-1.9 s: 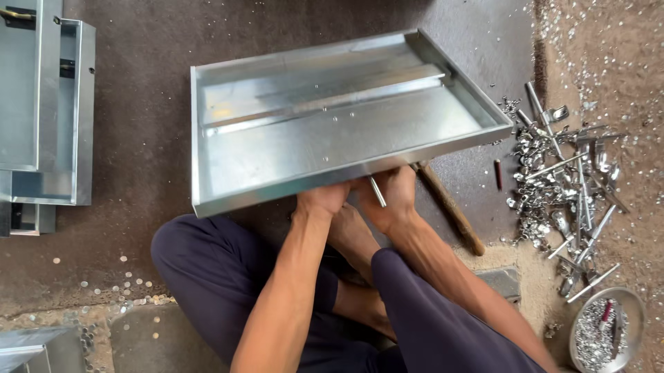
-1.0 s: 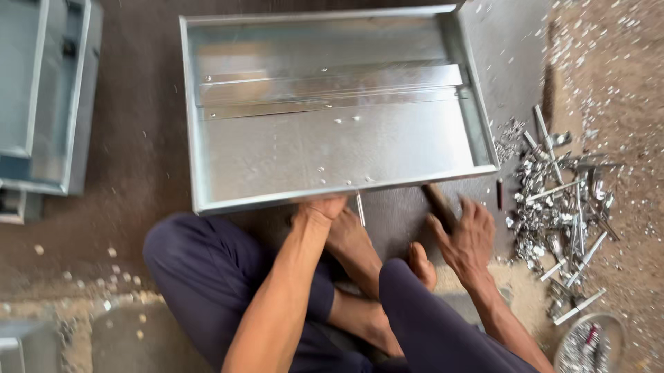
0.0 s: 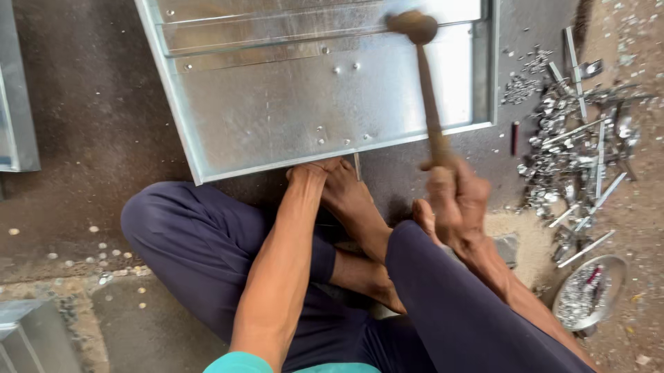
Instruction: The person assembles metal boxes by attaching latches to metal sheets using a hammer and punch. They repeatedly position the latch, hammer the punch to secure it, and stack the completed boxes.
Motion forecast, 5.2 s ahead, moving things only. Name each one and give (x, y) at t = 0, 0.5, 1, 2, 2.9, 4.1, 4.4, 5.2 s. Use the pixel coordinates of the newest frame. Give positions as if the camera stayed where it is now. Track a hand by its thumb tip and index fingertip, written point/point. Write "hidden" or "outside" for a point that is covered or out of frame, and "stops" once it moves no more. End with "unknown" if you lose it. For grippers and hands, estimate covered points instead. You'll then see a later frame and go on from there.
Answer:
metal tray panel with inner rib: (324, 67) (328, 60) (322, 60) (383, 40) (375, 40) (374, 32) (347, 39) hidden
wooden-handled hammer: (431, 98) (451, 89) (464, 131) (516, 55) (445, 77) outside (451, 189) (433, 178)
left hand: (309, 106)/(323, 99) (310, 105)/(325, 97) (310, 113)/(327, 105) (356, 117)/(370, 109) (354, 121)/(396, 79) (347, 111)/(395, 80) (346, 111)/(360, 81) outside
right hand: (433, 168)/(422, 173) (450, 172)/(438, 185) (431, 178)/(424, 186) (462, 140)/(484, 135) (465, 135)/(457, 143) (529, 185)/(510, 164) (460, 214)/(465, 214) unknown

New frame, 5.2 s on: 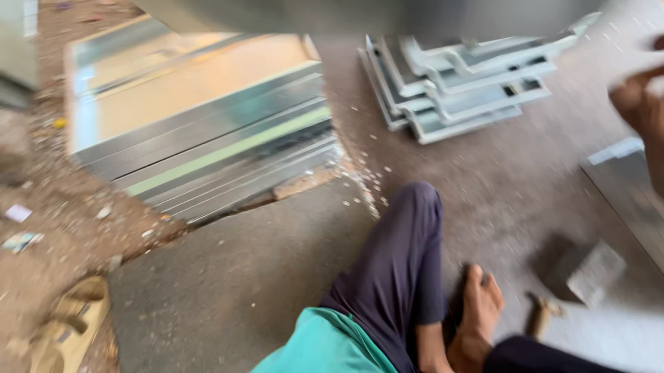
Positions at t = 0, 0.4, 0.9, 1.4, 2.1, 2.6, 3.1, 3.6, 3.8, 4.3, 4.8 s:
metal tray panel with inner rib: (373, 16) (164, 52) (184, 44) (196, 38) hidden hidden hidden hidden hidden hidden hidden
plain-faced shiny metal panel: hidden hidden hidden hidden outside outside (592, 274) (562, 256) (540, 265) (519, 258) (512, 266)
steel anvil block: (593, 274) (593, 274) (593, 274) (593, 274) (593, 274) (593, 274) (549, 274) (514, 275) hidden hidden hidden
left hand: (344, 71)/(312, 35) (192, 86)/(150, 86) (94, 142)/(76, 123) (103, 130)/(92, 111) (468, 281)/(473, 277) outside/(557, 371) (568, 225)/(556, 222) (531, 193)/(514, 195) (480, 230)/(481, 221) (456, 250)/(451, 252) outside
right hand: (486, 93)/(506, 58) (334, 67)/(339, 47) (309, 66)/(308, 39) (324, 63)/(319, 34) outside outside (571, 279)/(580, 282) (488, 295)/(518, 275) (563, 351)/(559, 348) outside outside

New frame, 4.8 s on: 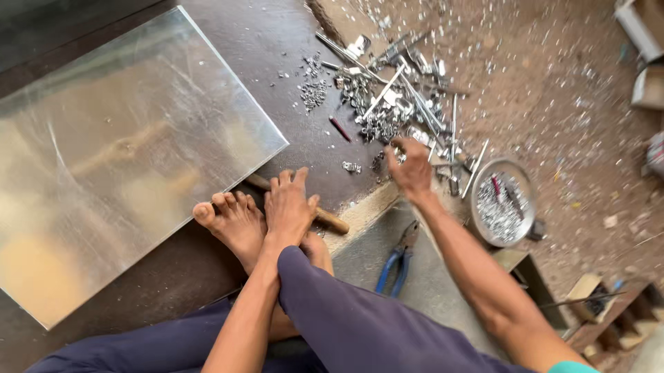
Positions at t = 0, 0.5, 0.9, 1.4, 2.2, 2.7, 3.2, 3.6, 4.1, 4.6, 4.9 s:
wooden-handled hammer: (316, 212) (316, 212) (299, 208) (369, 202) (378, 248) stops
sliding latch bolt with hasp: hidden hidden hidden hidden hidden hidden (376, 82) (219, 157) (206, 192) (200, 243) (195, 243)
small metal guide bracket: hidden hidden hidden hidden hidden hidden (135, 205) (160, 208) (221, 226) (221, 261) (210, 258)
small metal guide bracket: hidden hidden hidden hidden hidden hidden (92, 204) (92, 204) (109, 192) (146, 194) (148, 215)
left hand: (315, 200)/(307, 176) (354, 200)/(352, 173) (266, 196)/(268, 189) (316, 186)/(307, 172) (354, 183)/(350, 177) (214, 194)/(205, 181) (42, 267)/outside (151, 206)/(152, 197) (154, 191)/(136, 177) (157, 196)/(163, 184) (141, 210)/(134, 191)
right hand: (385, 150)/(390, 143) (391, 153)/(392, 152) (307, 218)/(308, 197) (367, 232)/(367, 222) (381, 176)/(386, 170) (411, 129)/(417, 121) (397, 102)/(401, 104) (226, 181)/(226, 180) (232, 194)/(231, 202) (222, 230)/(227, 242) (217, 228)/(218, 241)

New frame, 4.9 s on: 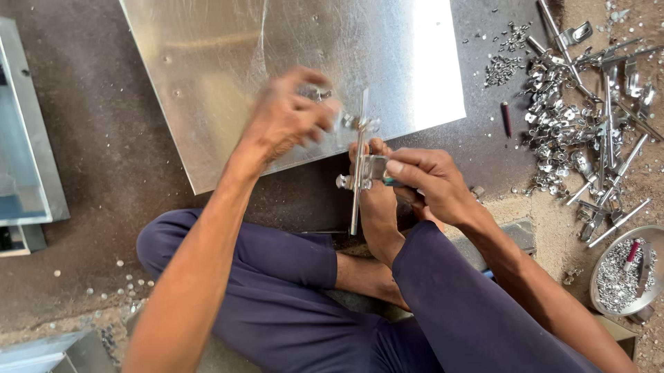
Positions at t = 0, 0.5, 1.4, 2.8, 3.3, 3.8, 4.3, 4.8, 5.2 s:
sliding latch bolt with hasp: (360, 166) (387, 78) (323, 125) (323, 129) (325, 125) (321, 127) (316, 129) (314, 128) (314, 123)
small metal guide bracket: (353, 182) (422, 47) (323, 90) (321, 85) (315, 77) stops
small metal guide bracket: (360, 122) (358, 88) (321, 146) (321, 147) (324, 145) (316, 145) (306, 150) (300, 152) (297, 150)
small metal latch staple: (323, 95) (323, 95) (350, 127) (359, 127) (362, 122) stops
dark red marker: (506, 119) (506, 119) (506, 119) (506, 119) (514, 121) (470, 92) (349, 143) (329, 148) (327, 148)
left hand: (328, 105)/(322, 79) (341, 123)/(339, 107) (317, 156)/(316, 142) (317, 85)/(293, 74) (324, 145)/(294, 61) (322, 138)/(299, 65) (322, 136)/(295, 70) (320, 133)/(294, 71) (311, 130)/(293, 68)
right hand: (394, 163)/(383, 174) (406, 113)/(389, 104) (354, 139)/(337, 119) (361, 136)/(335, 117) (512, 119)/(527, 100) (458, 81)/(456, 79) (337, 148)/(333, 141) (314, 154)/(310, 146) (309, 156)/(305, 147)

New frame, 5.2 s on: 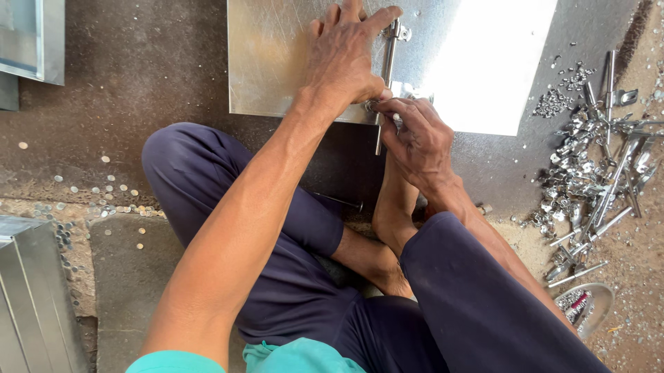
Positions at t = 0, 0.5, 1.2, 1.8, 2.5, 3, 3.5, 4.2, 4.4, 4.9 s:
sliding latch bolt with hasp: (388, 85) (386, 87) (386, 92) (394, 86) (404, 87) (404, 88) (403, 87) (441, 77) (380, 157) (396, 169)
small metal guide bracket: (397, 32) (395, 33) (390, 38) (405, 26) (420, 31) (420, 32) (418, 32) (473, 77) (425, 166) (425, 165)
small metal guide bracket: (373, 107) (381, 110) (382, 111) (386, 107) (396, 108) (396, 108) (396, 108) (371, 136) (364, 144) (347, 164)
small metal latch staple: (416, 101) (416, 101) (416, 101) (416, 101) (416, 99) (416, 99) (419, 100) (449, 103) (447, 100) (545, 158)
dark red marker: (392, 116) (421, 33) (404, 33) (451, 105) (450, 115) (438, 113) (437, 96) (491, 156) (508, 153) (508, 153)
left hand: (379, 90)/(397, 15) (386, 98)/(396, 15) (374, 87)/(395, 21) (391, 90)/(376, 20) (415, 115)/(424, 91) (415, 111)/(420, 94) (414, 111)/(418, 93) (399, 109)/(428, 65) (360, 179)/(388, 158) (321, 121)/(336, 133)
right hand: (385, 118)/(386, 108) (422, 35)/(421, 28) (401, 40)/(397, 28) (457, 95)/(443, 105) (452, 117)/(453, 110) (437, 116)/(438, 107) (439, 100)/(439, 91) (474, 141)/(494, 123) (448, 123)/(456, 108) (515, 151)/(507, 152)

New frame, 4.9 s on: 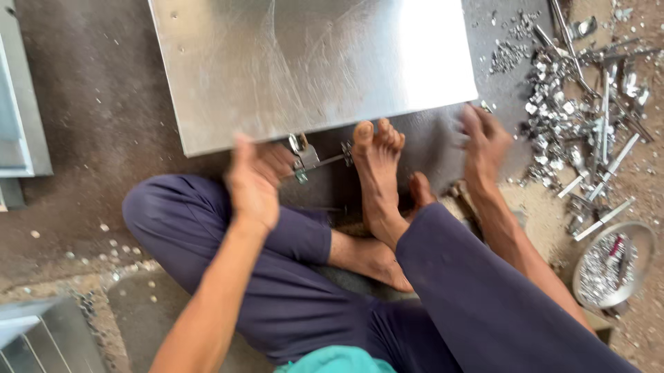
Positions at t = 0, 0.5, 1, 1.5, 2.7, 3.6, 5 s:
wooden-handled hammer: (464, 207) (464, 207) (464, 207) (465, 213) (420, 135) (524, 136) (522, 135)
plain-faced shiny metal panel: (313, 54) (340, 57) (338, 70) (335, 63) stops
steel punch: hidden hidden hidden (313, 158) (337, 84) (361, 90) (385, 53)
left hand: (258, 141)/(279, 147) (270, 116)/(285, 116) (280, 144)/(289, 136) (309, 177)/(308, 175) (349, 93)/(353, 84) (365, 99)/(365, 86) (389, 70)/(389, 57)
right hand: (468, 111)/(464, 114) (484, 72)/(479, 86) (467, 95)/(463, 98) (470, 237)/(489, 230) (452, 196)/(448, 178) (516, 203)/(502, 188) (518, 175)/(504, 166)

